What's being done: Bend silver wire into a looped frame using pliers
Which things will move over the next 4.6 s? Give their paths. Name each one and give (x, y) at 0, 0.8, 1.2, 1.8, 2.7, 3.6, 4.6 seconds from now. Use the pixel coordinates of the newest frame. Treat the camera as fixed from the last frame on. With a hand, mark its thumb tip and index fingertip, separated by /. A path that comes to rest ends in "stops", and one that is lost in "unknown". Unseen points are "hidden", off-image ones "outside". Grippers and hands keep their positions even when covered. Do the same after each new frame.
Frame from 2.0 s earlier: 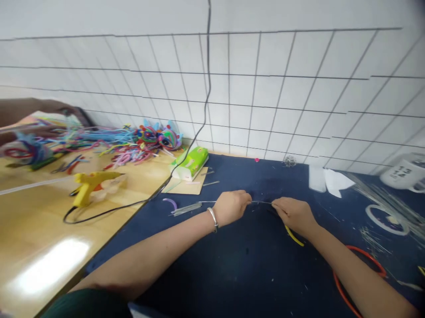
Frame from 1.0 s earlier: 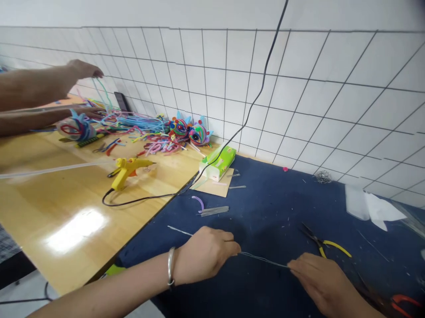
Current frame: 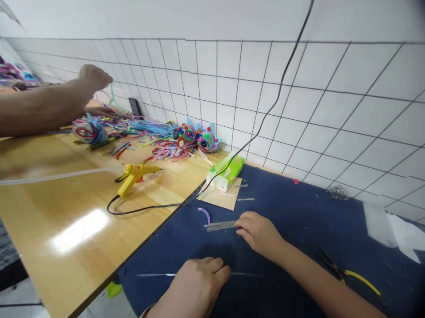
long silver wire pair: (199, 274) (203, 265) (200, 262) stops
short silver wire piece: hidden hidden (255, 245) (257, 260) (263, 261) stops
left hand: (222, 278)/(226, 282) (216, 269)/(220, 273) (215, 263)/(223, 262) (219, 264)/(225, 260) (220, 266)/(226, 262) (220, 266)/(224, 263) (224, 264)/(226, 263)
right hand: (240, 232)/(236, 229) (231, 221)/(229, 224) (267, 241)/(265, 245) (276, 258)/(271, 257) (285, 261)/(282, 263) stops

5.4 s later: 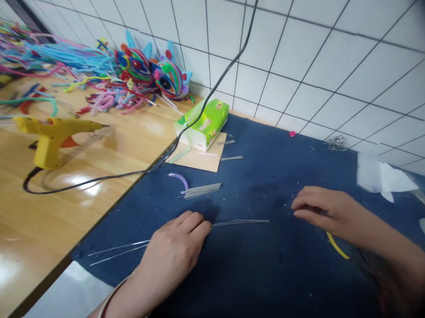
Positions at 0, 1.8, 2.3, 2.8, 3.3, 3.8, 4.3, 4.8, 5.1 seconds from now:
long silver wire pair: (179, 234) (173, 234) (173, 235) (173, 235) (176, 245) (176, 264) (191, 263) (186, 262) (178, 261)
red-handled scissors: (380, 293) (252, 262) (253, 269) (255, 277) (257, 287) (271, 310) (288, 313) (283, 307) (279, 307)
left hand: (204, 231)/(210, 230) (202, 230)/(206, 230) (201, 230)/(204, 234) (201, 231)/(204, 235) (204, 242)/(208, 244) (209, 263)/(214, 265) (222, 263)/(222, 272) (221, 261)/(222, 268) (220, 261)/(219, 270)
right hand: (300, 216)/(296, 215) (242, 267)/(240, 265) unknown

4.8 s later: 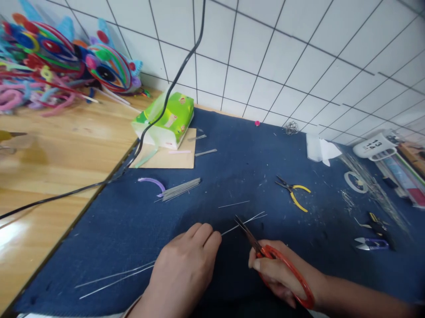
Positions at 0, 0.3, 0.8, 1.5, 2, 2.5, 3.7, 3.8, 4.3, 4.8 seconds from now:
long silver wire pair: (179, 254) (171, 256) (173, 257) (169, 258) (159, 258) (182, 261) (230, 253) (229, 253) (225, 250) (225, 251)
red-handled scissors: (267, 254) (266, 254) (266, 251) (265, 257) (292, 255) (335, 237) (352, 241) stops
short silver wire piece: (234, 204) (234, 204) (234, 204) (234, 204) (234, 204) (234, 204) (234, 204) (234, 204) (234, 204) (235, 195)
short silver wire piece: hidden (255, 210) (255, 210) (255, 210) (255, 210) (255, 210) hidden hidden (236, 207) hidden
left hand: (213, 242)/(215, 247) (212, 242)/(213, 250) (211, 244)/(213, 252) (210, 245)/(213, 253) (208, 243)/(212, 249) (224, 256)/(226, 264) (259, 278)/(255, 280) (258, 277)/(255, 280) stops
right hand: (255, 263)/(252, 268) (254, 263)/(253, 269) (254, 259)/(259, 269) (254, 267)/(256, 273) (278, 264)/(272, 247) (332, 233)/(323, 225) (264, 210)/(265, 210) (260, 207)/(260, 209) (250, 206)/(248, 206) (253, 200)/(253, 201)

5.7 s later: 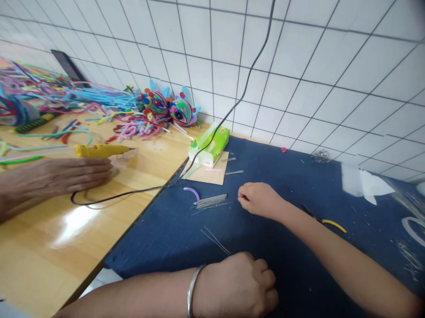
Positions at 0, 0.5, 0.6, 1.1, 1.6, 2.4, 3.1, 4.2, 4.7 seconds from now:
long silver wire pair: (240, 262) (238, 229) (246, 223) (312, 210) (301, 195) (295, 188) (330, 183) (327, 187) (326, 189)
left hand: (267, 300)/(262, 301) (265, 235)/(264, 236) (274, 230)/(273, 230) (350, 230)/(340, 230) (303, 197)/(296, 198) (279, 185)/(279, 187) (313, 202)/(311, 202) (314, 204)/(308, 205) (321, 212)/(315, 213)
right hand: (241, 198)/(243, 201) (281, 210)/(273, 213) (305, 217)/(293, 221) (350, 226)/(348, 232) (341, 217)/(337, 221) (332, 215)/(327, 217) (341, 211)/(334, 210) (335, 215)/(326, 214) (336, 215)/(327, 213)

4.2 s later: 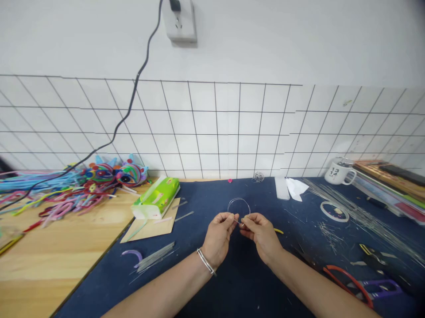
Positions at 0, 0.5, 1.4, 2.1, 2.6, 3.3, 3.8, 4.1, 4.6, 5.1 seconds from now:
long silver wire pair: (239, 199) (240, 201) (240, 199) (238, 202) (235, 227) (237, 230) (237, 221) (241, 222) (237, 229) (236, 229)
left hand: (234, 216)/(231, 218) (239, 220)/(238, 223) (241, 222)/(240, 223) (241, 222)/(239, 224) (232, 208)/(238, 211) (230, 209)/(234, 219) (223, 208)/(229, 215) (229, 210)/(233, 210) (227, 207)/(233, 210) (226, 208)/(230, 208)

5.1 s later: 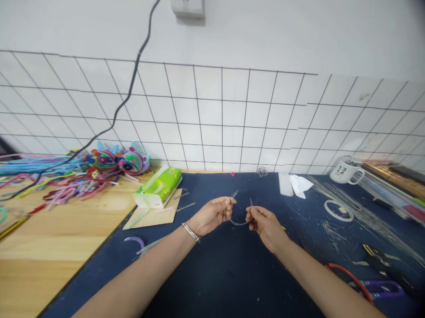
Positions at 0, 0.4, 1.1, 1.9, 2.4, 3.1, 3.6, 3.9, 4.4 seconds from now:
long silver wire pair: (239, 223) (239, 221) (241, 215) (241, 230) (238, 241) (238, 244) (240, 244) (242, 245) (242, 237)
left hand: (230, 202)/(234, 202) (228, 200)/(231, 201) (229, 201)/(232, 205) (232, 206)/(234, 209) (237, 219)/(240, 218) (236, 222)/(239, 227) (238, 218)/(239, 227) (240, 220)/(243, 224) (238, 213)/(242, 216)
right hand: (254, 210)/(249, 210) (250, 213)/(246, 210) (254, 210)/(252, 210) (255, 209)/(252, 214) (247, 221)/(246, 228) (243, 222)/(239, 222) (247, 223)/(242, 215) (248, 221)/(244, 221) (247, 219)/(245, 210)

